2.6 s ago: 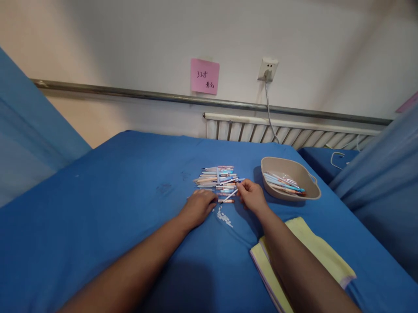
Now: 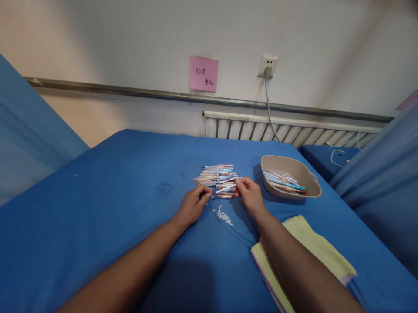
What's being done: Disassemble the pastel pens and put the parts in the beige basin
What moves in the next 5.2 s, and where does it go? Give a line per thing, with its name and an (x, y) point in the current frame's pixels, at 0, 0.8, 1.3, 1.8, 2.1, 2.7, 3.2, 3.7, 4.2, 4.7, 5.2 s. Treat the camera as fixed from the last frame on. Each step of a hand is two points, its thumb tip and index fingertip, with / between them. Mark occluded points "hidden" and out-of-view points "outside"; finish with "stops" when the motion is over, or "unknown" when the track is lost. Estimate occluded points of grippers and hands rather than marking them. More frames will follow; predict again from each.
white pen refill: (227, 188) (225, 188) (224, 188) (227, 185) (229, 182) (228, 185) (227, 185) (221, 191) (219, 191) (206, 181) (208, 181)
translucent pen barrel: hidden (205, 188) (206, 192) (199, 191) (199, 194) (202, 190) (204, 192) (206, 196) (213, 197) (204, 192) (205, 191)
left hand: (212, 194)/(212, 195) (210, 188)/(212, 193) (212, 191)/(211, 196) (208, 195)/(207, 189) (199, 194)/(199, 192) (206, 193)/(205, 193) (207, 195)/(206, 194) (211, 198)/(210, 197) (215, 199)/(215, 199) (207, 189)/(209, 189) (209, 190)/(207, 190)
right hand: (236, 179)/(236, 187) (237, 180)/(235, 186) (234, 180)/(233, 186) (238, 179)/(237, 184) (240, 178)/(239, 183) (239, 178)/(238, 184) (238, 178)/(237, 185) (230, 185)/(229, 188) (238, 180)/(231, 183) (226, 197)/(224, 196) (226, 199)/(226, 198)

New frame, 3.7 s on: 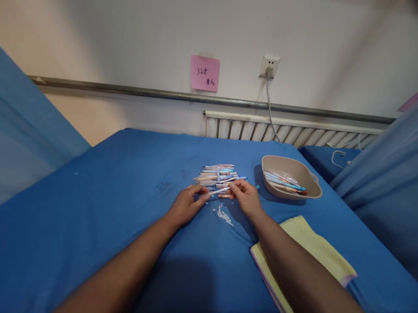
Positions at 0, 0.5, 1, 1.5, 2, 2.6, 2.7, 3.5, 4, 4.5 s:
white pen refill: (221, 190) (219, 190) (206, 180) (208, 180) (209, 179) (210, 180) (210, 179) (217, 187) (217, 194) (217, 194)
left hand: (211, 197)/(211, 196) (215, 198)/(215, 199) (207, 188)/(209, 188) (209, 189)/(208, 189) (209, 189)/(207, 189) (208, 190)/(208, 191) (209, 190)/(208, 191) (210, 193)/(209, 194) (212, 198)/(213, 199) (209, 194)/(209, 186)
right hand: (230, 184)/(229, 188) (238, 179)/(231, 182) (226, 197)/(224, 196) (226, 199)/(226, 198) (237, 189)/(234, 188) (231, 195)/(231, 194) (231, 195)/(231, 194) (236, 181)/(233, 185) (225, 194)/(222, 195) (223, 194)/(221, 195)

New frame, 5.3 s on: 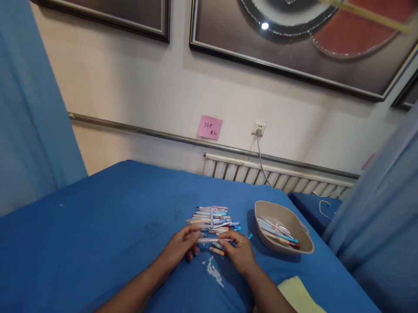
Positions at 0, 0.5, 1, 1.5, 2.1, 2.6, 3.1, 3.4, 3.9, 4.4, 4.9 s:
white pen refill: (212, 240) (210, 242) (206, 241) (272, 218) (269, 221) hidden hidden hidden hidden hidden hidden
translucent pen barrel: (203, 240) (202, 242) (197, 240) (264, 214) (263, 218) hidden hidden hidden hidden hidden hidden
translucent pen barrel: hidden hidden hidden hidden hidden (201, 234) (201, 234) (200, 238) (199, 243) (190, 227) (194, 225)
left hand: (202, 236)/(202, 235) (202, 237)/(202, 239) (206, 245)/(204, 238) (203, 230)/(202, 227) (203, 235)/(203, 232) (193, 225)/(191, 225) (197, 235)/(201, 231) (198, 242)/(202, 237) (196, 243)/(197, 243) (194, 228)/(194, 227) (194, 228)/(194, 226)
right hand: (219, 241)/(217, 241) (219, 241)/(215, 241) (216, 246)/(213, 243) (278, 221)/(276, 222) (273, 217)/(271, 216) (234, 230)/(231, 233) (230, 235)/(224, 230) (225, 237)/(221, 237) (227, 243)/(226, 241) (230, 243)/(227, 245) (226, 241)/(224, 242)

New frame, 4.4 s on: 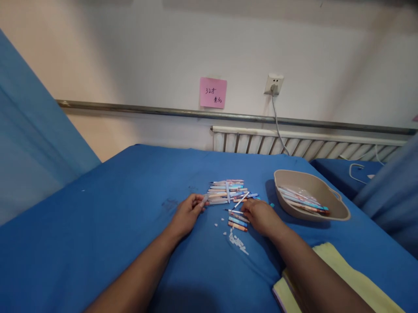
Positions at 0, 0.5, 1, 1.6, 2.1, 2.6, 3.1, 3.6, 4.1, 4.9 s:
white pen refill with dark tip: (235, 211) (233, 205) (238, 202) (231, 206) (226, 206) (228, 206) (230, 206) (226, 213) (233, 207) (231, 212)
translucent pen barrel: (203, 202) (207, 199) (207, 203) (200, 196) (204, 204) (205, 205) (209, 209) (216, 216) stops
left hand: (207, 202)/(207, 202) (207, 203)/(207, 200) (207, 201)/(214, 204) (203, 200)/(201, 200) (209, 207)/(209, 211) (210, 209)/(211, 213) (211, 212)/(215, 212) (218, 219)/(224, 218) (215, 216)/(219, 216) (215, 217)/(220, 216)
right hand: (246, 213)/(244, 215) (243, 212)/(241, 213) (245, 202)/(245, 208) (239, 206)/(237, 209) (235, 206)/(233, 208) (237, 206)/(235, 209) (241, 206)/(238, 209) (235, 212)/(232, 216) (243, 205)/(243, 210) (241, 209)/(242, 214)

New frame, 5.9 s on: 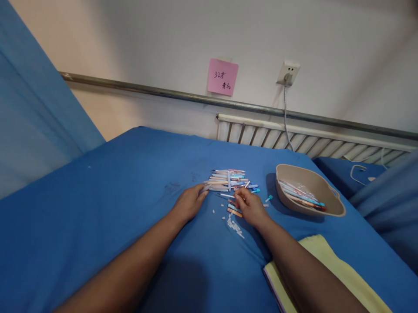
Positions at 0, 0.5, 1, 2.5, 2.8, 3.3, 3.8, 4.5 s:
white pen refill with dark tip: (227, 197) (225, 196) (222, 196) (223, 196) (222, 197) (226, 192) (230, 190) (239, 194)
translucent pen barrel: (204, 189) (206, 189) (206, 188) (207, 189) (206, 188) (205, 180) (206, 184) (209, 230)
left hand: (209, 192)/(211, 189) (211, 192)/(212, 189) (212, 192)/(213, 191) (213, 194)/(213, 192) (211, 193)/(212, 193) (211, 184)/(213, 182) (213, 187)/(210, 190) (213, 238)/(207, 240)
right hand: (236, 196)/(235, 200) (233, 197)/(232, 199) (230, 197)/(228, 197) (232, 197)/(229, 197) (231, 198)/(228, 200) (234, 193)/(232, 197) (239, 193)/(238, 197) (245, 195)/(244, 199)

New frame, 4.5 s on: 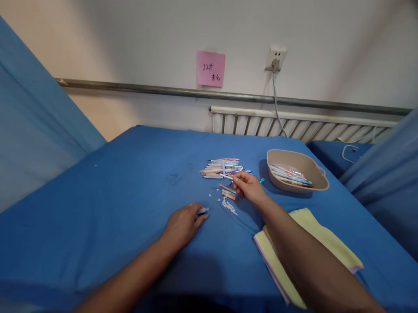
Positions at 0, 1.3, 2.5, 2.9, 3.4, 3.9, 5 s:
white pen refill with dark tip: (228, 177) (226, 180) (221, 181) (223, 179) stops
translucent pen barrel: (203, 210) (206, 178) (204, 175) (208, 175) (204, 176) (205, 176) (204, 179)
left hand: (207, 217)/(202, 219) (215, 180)/(213, 181) (211, 177)/(213, 174) (202, 169)/(209, 173) (208, 175)/(206, 176) (209, 177)/(208, 177) (211, 181)/(210, 180)
right hand: (232, 177)/(233, 182) (235, 179)/(234, 182) (227, 183)/(227, 190) (229, 181)/(229, 186) (232, 181)/(233, 187) stops

